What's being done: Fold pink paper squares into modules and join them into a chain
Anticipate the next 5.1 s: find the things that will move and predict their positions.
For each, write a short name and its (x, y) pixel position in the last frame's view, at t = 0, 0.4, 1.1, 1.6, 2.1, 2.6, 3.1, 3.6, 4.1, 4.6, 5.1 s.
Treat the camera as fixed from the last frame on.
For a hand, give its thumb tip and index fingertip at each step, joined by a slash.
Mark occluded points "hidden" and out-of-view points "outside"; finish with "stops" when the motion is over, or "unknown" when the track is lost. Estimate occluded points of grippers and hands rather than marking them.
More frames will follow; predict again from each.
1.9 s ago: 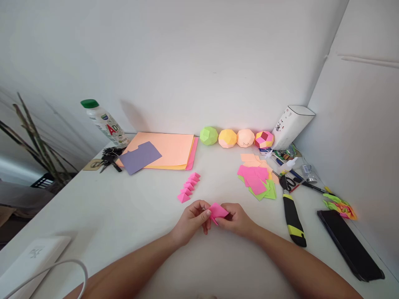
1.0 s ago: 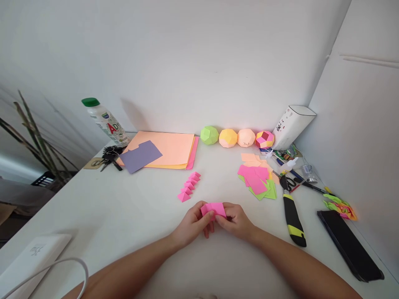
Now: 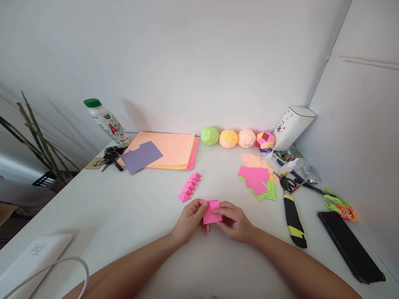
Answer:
left hand: (209, 202)/(210, 210) (213, 206)/(211, 213) (216, 210)/(216, 213) (220, 216)/(217, 217) (219, 214)/(216, 218) (218, 213)/(215, 218) (217, 213)/(215, 217) (216, 211)/(214, 215) (218, 214)/(214, 221) (215, 222)/(214, 222) (215, 220)/(213, 221)
right hand: (220, 222)/(211, 214) (219, 218)/(213, 220) (220, 213)/(219, 217) (220, 213)/(220, 217) (220, 213)/(220, 216) (220, 212)/(219, 216) (219, 213)/(221, 213) (219, 210)/(217, 215) (218, 211)/(218, 217) (218, 220)/(220, 221) (224, 215)/(226, 216)

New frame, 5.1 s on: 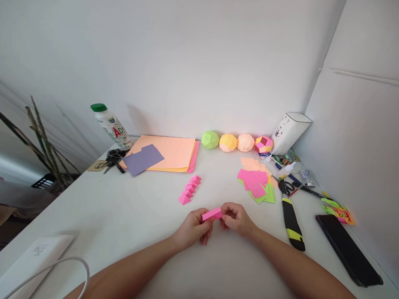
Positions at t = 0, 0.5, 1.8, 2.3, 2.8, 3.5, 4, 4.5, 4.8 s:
left hand: (214, 222)/(212, 223) (214, 224)/(213, 223) (211, 209)/(201, 211) (215, 214)/(216, 219) (214, 211)/(213, 224) (215, 214)/(206, 217) (216, 220)/(220, 210) (216, 218)/(221, 214) (215, 218)/(220, 217)
right hand: (223, 218)/(225, 218) (217, 219)/(216, 222) (224, 215)/(221, 209) (220, 213)/(220, 220) (218, 215)/(222, 220) (219, 217)/(223, 223) (218, 218)/(220, 223) (219, 215)/(221, 216) (219, 215)/(219, 213)

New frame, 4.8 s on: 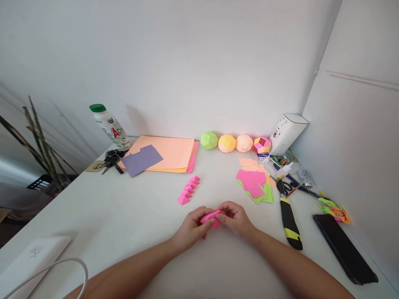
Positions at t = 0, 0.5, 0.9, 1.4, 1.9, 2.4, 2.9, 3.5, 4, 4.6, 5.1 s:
left hand: (214, 218)/(219, 217) (214, 219)/(220, 217) (214, 218)/(220, 221) (215, 219)/(218, 226) (216, 217)/(216, 219) (214, 215)/(213, 217) (215, 215)/(213, 217) (215, 215)/(212, 217) (215, 215)/(211, 219) (213, 214)/(209, 219) (208, 212)/(205, 216)

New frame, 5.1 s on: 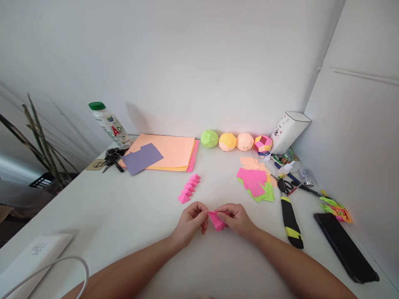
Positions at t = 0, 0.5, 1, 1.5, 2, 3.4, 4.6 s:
left hand: (209, 210)/(206, 214) (214, 214)/(211, 219) (208, 214)/(205, 218) (216, 218)/(211, 224) (210, 211)/(206, 217) (209, 210)/(207, 204) (214, 215)/(212, 204)
right hand: (218, 215)/(214, 216) (217, 215)/(215, 217) (218, 213)/(218, 217) (218, 220)/(217, 223) (223, 209)/(224, 210) (219, 212)/(214, 209) (217, 220)/(214, 206)

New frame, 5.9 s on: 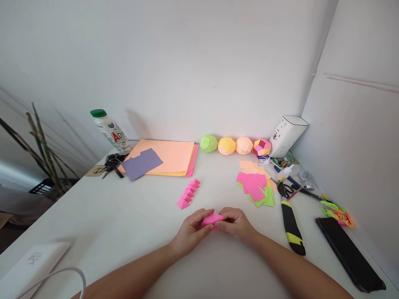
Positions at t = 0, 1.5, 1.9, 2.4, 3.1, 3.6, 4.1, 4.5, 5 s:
left hand: (212, 225)/(216, 212) (212, 224)/(218, 228) (212, 226)/(215, 234) (211, 226)/(212, 236) (212, 228)/(210, 238) (212, 228)/(212, 237) (211, 228)/(211, 237) (213, 228)/(214, 235) (213, 221)/(215, 223)
right hand: (217, 224)/(217, 227) (218, 221)/(217, 218) (218, 220)/(217, 220) (219, 220)/(218, 222) (219, 221)/(220, 222) (219, 220)/(222, 222) (221, 218)/(222, 222) (219, 223)/(217, 221) (216, 221)/(214, 221)

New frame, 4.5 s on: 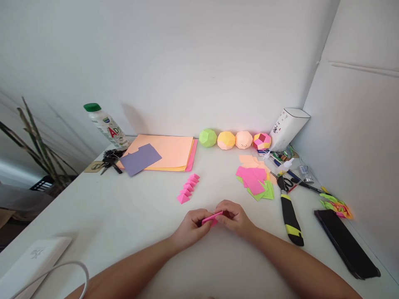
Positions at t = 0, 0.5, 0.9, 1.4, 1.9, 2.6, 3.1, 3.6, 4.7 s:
left hand: (213, 221)/(214, 228) (213, 214)/(215, 216) (213, 213)/(214, 217) (211, 212)/(208, 220) (211, 212)/(209, 219) (213, 215)/(210, 221) (210, 212)/(205, 219) (208, 207)/(215, 209) (212, 216)/(211, 199)
right hand: (219, 216)/(217, 214) (216, 214)/(214, 215) (216, 214)/(214, 216) (216, 215)/(214, 217) (216, 214)/(216, 217) (217, 215)/(219, 218) (224, 209)/(227, 211) (220, 207)/(220, 208) (219, 209)/(220, 216)

